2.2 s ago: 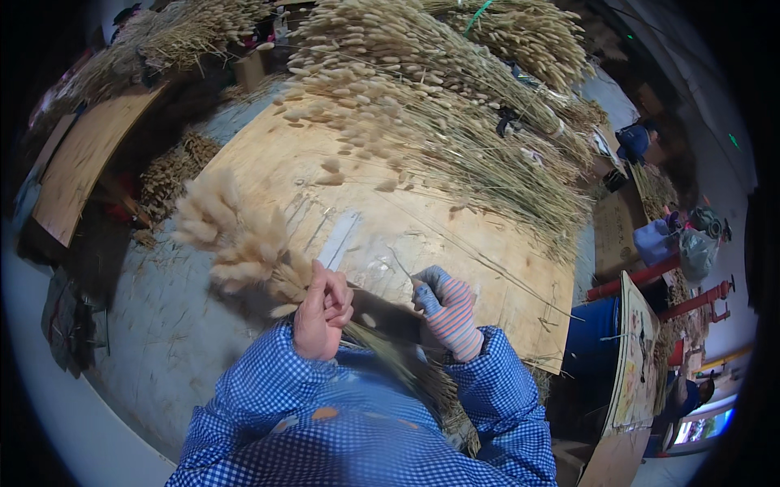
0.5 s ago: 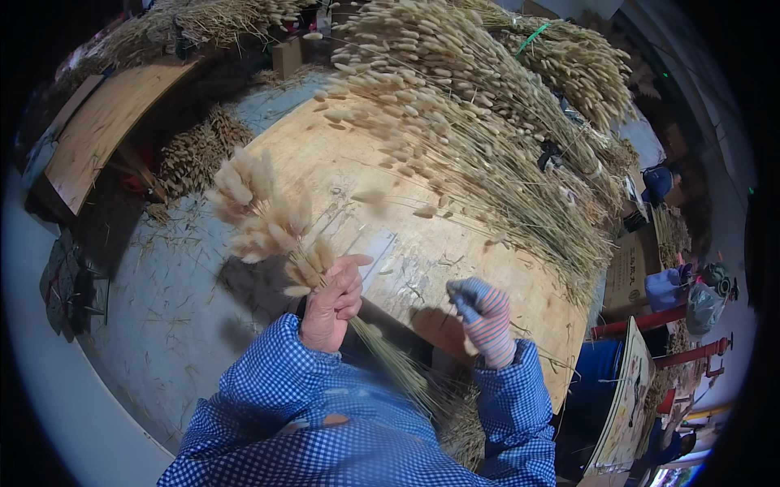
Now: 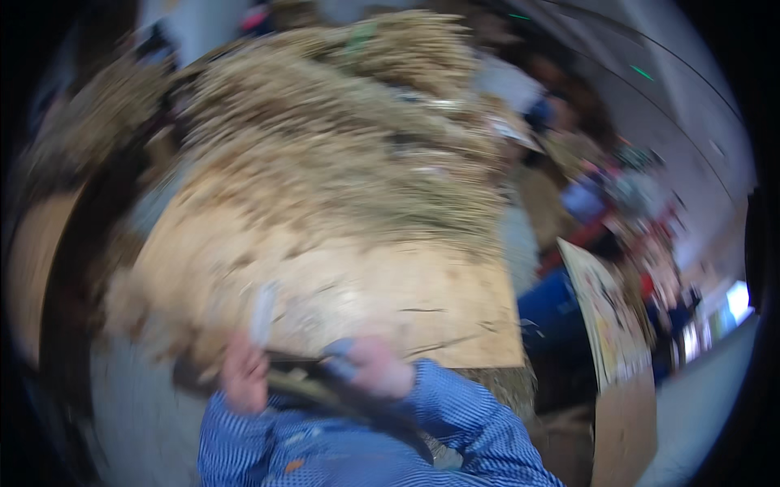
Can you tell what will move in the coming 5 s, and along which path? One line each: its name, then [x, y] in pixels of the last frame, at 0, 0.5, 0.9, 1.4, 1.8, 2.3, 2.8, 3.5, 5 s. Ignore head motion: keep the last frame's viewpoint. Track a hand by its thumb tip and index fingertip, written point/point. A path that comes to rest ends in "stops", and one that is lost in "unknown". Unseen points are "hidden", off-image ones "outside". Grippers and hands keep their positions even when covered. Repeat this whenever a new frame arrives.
bunch of dried bunny tail grass: [210, 347] [192, 340] [211, 336] [287, 347] [249, 336] [228, 337] [229, 324] [225, 335] [230, 338]
left hand: [232, 334]/[239, 340] [204, 324]/[225, 352] [227, 316]/[251, 345] [315, 328]/[333, 352] [272, 328]/[297, 371] [244, 325]/[268, 361] [250, 316]/[273, 351] [247, 324]/[270, 359] [246, 326]/[272, 359]
right hand: [332, 360]/[331, 354] [487, 343]/[492, 342] [486, 348]/[492, 333] [348, 394]/[344, 371] [334, 391]/[321, 376] [417, 206]/[419, 195] [383, 196]/[381, 191] [489, 275]/[491, 262] [426, 285]/[425, 274]

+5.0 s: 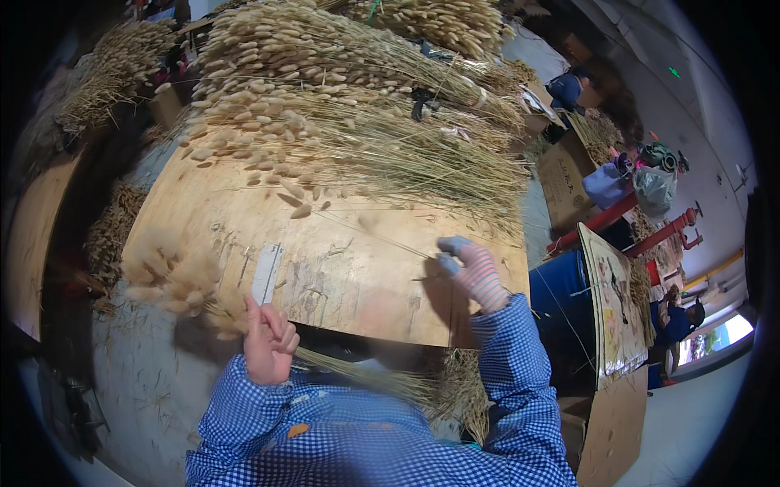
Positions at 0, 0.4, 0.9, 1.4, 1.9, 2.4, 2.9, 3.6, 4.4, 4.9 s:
bunch of dried bunny tail grass: [225, 310] [232, 300] [244, 296] [233, 308] [214, 318] [218, 308] [233, 299] [194, 334] [190, 319] [208, 321]
left hand: [243, 297]/[270, 333] [263, 294]/[285, 311] [291, 298]/[310, 298] [263, 296]/[275, 338] [232, 293]/[259, 335] [242, 290]/[264, 331] [274, 294]/[293, 290] [203, 305]/[232, 344] [202, 300]/[227, 337] [225, 300]/[247, 340]
right hand: [441, 256]/[440, 244] [371, 235]/[369, 227] [372, 325]/[362, 316] [401, 327]/[399, 315] [532, 303]/[534, 306] [382, 213]/[381, 201] [357, 296]/[348, 286] [488, 287]/[485, 284] [419, 210]/[429, 197] [472, 217]/[469, 211]

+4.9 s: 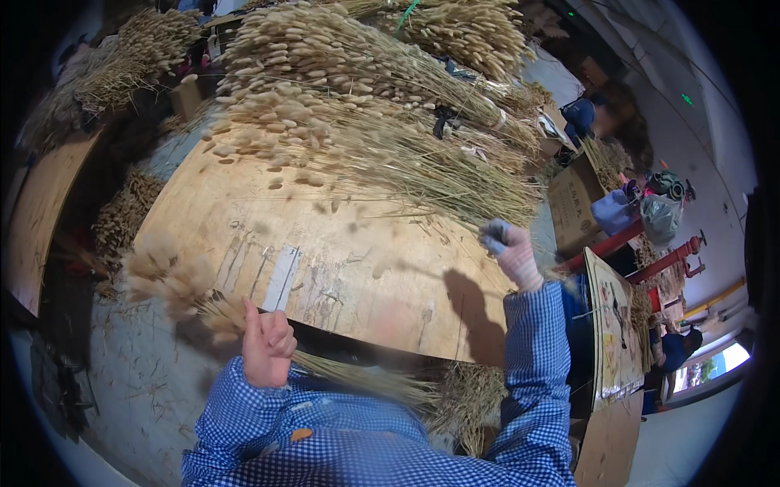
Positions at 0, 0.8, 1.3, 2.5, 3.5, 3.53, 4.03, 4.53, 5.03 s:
bunch of dried bunny tail grass: [222, 317] [233, 322] [249, 310] [234, 325] [223, 317] [226, 316] [220, 318] [214, 322] [203, 310]
left hand: [240, 297]/[260, 339] [251, 301]/[278, 345] [279, 300]/[301, 323] [255, 306]/[281, 344] [262, 307]/[281, 313] [266, 307]/[285, 307] [248, 304]/[265, 328] [230, 295]/[255, 333] [216, 290]/[240, 328]
right hand: [486, 236]/[484, 230] [420, 265]/[421, 252] [404, 265]/[399, 253] [436, 302]/[436, 293] [397, 300]/[395, 291] [395, 306]/[393, 297] [347, 345]/[343, 334] [540, 308]/[534, 314] [485, 232]/[488, 215]

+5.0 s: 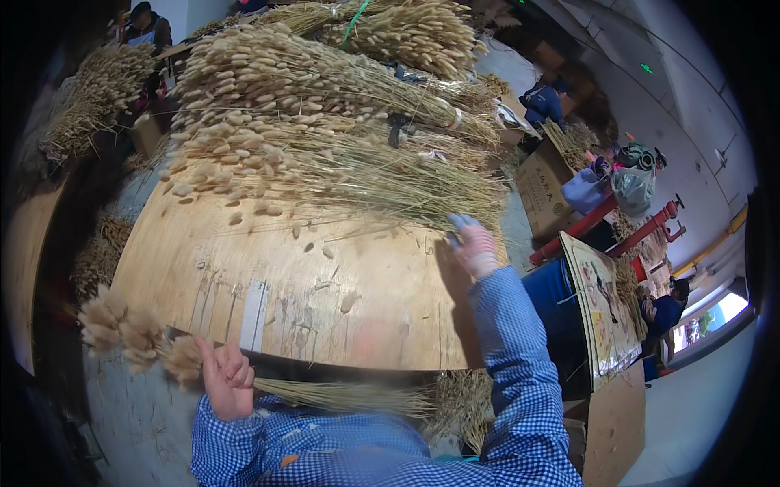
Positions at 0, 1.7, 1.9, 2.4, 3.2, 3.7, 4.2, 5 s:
bunch of dried bunny tail grass: [183, 357] [205, 363] [202, 363] [207, 353] [207, 363] [198, 365] [184, 361] [170, 374]
left hand: [192, 336]/[221, 370] [223, 344]/[249, 380] [220, 343]/[245, 381] [224, 336]/[248, 373] [227, 342]/[251, 382] [227, 348]/[253, 334] [192, 343]/[225, 325] [180, 349]/[205, 381]
right hand: [453, 236]/[454, 218] [377, 254]/[381, 246] [404, 248]/[406, 245] [376, 208]/[378, 198] [420, 229]/[416, 220] [399, 284]/[395, 279] [425, 326]/[420, 321] [478, 298]/[479, 293]

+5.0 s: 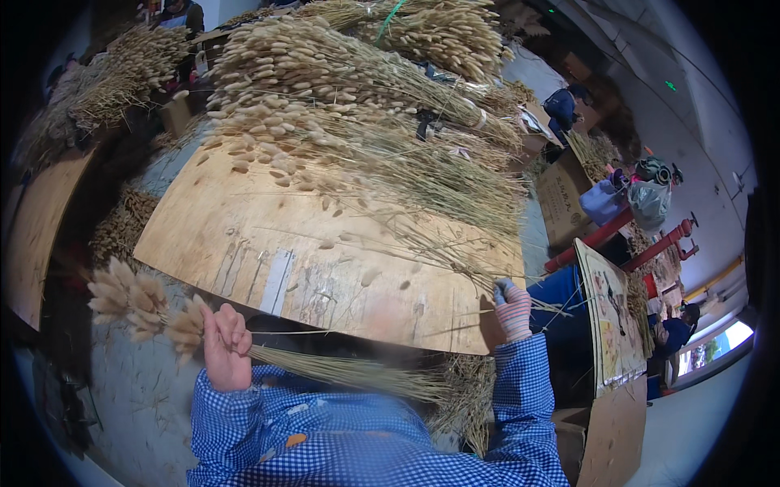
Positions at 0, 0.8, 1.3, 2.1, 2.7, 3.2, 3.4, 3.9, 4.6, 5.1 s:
bunch of dried bunny tail grass: [188, 328] [185, 317] [219, 298] [223, 302] [183, 334] [146, 325] [137, 329] [108, 374] [88, 347] [376, 244]
left hand: [201, 304]/[222, 338] [202, 301]/[219, 330] [247, 286]/[268, 287] [258, 292]/[270, 301] [199, 315]/[226, 354] [153, 311]/[177, 345] [141, 312]/[166, 337] [89, 349]/[110, 372] [60, 300]/[80, 356] [404, 222]/[407, 290]
right hand: [492, 289]/[493, 285] [402, 210]/[409, 203] [369, 219]/[365, 215] [368, 301]/[361, 290] [427, 230]/[429, 241] [454, 196]/[456, 196] [454, 198]/[455, 197] [456, 249]/[456, 250] [485, 319]/[465, 317] [539, 367]/[544, 337]

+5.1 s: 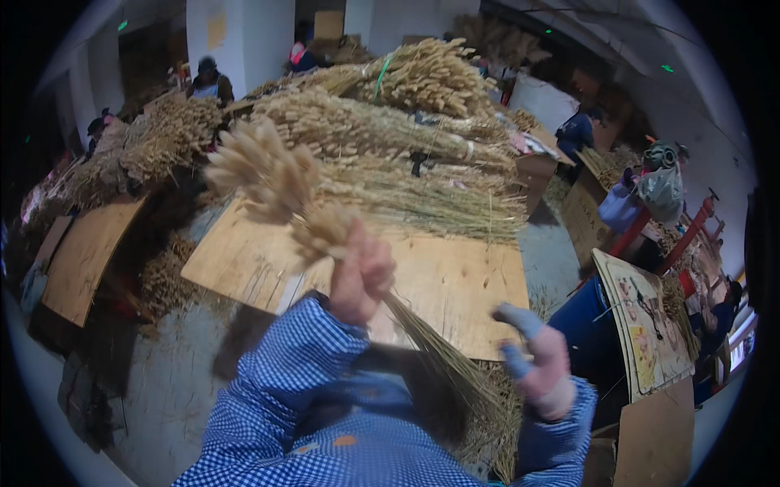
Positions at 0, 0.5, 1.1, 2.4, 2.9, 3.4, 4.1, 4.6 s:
bunch of dried bunny tail grass: [327, 231] [342, 246] [366, 273] [360, 272] [363, 285] [356, 297] [359, 291] [358, 288]
left hand: [345, 216]/[355, 266] [369, 253]/[357, 301] [394, 283]/[410, 310] [385, 274]/[382, 306] [396, 293]/[401, 319] [389, 307]/[385, 333] [395, 319]/[387, 336] [370, 314]/[384, 325]
right hand: [499, 342]/[502, 312] [379, 349]/[382, 360] [400, 359]/[396, 353] [370, 348]/[372, 326] [381, 351]/[381, 362] [395, 358]/[389, 338] [363, 244]/[357, 239] [357, 249]/[348, 240]

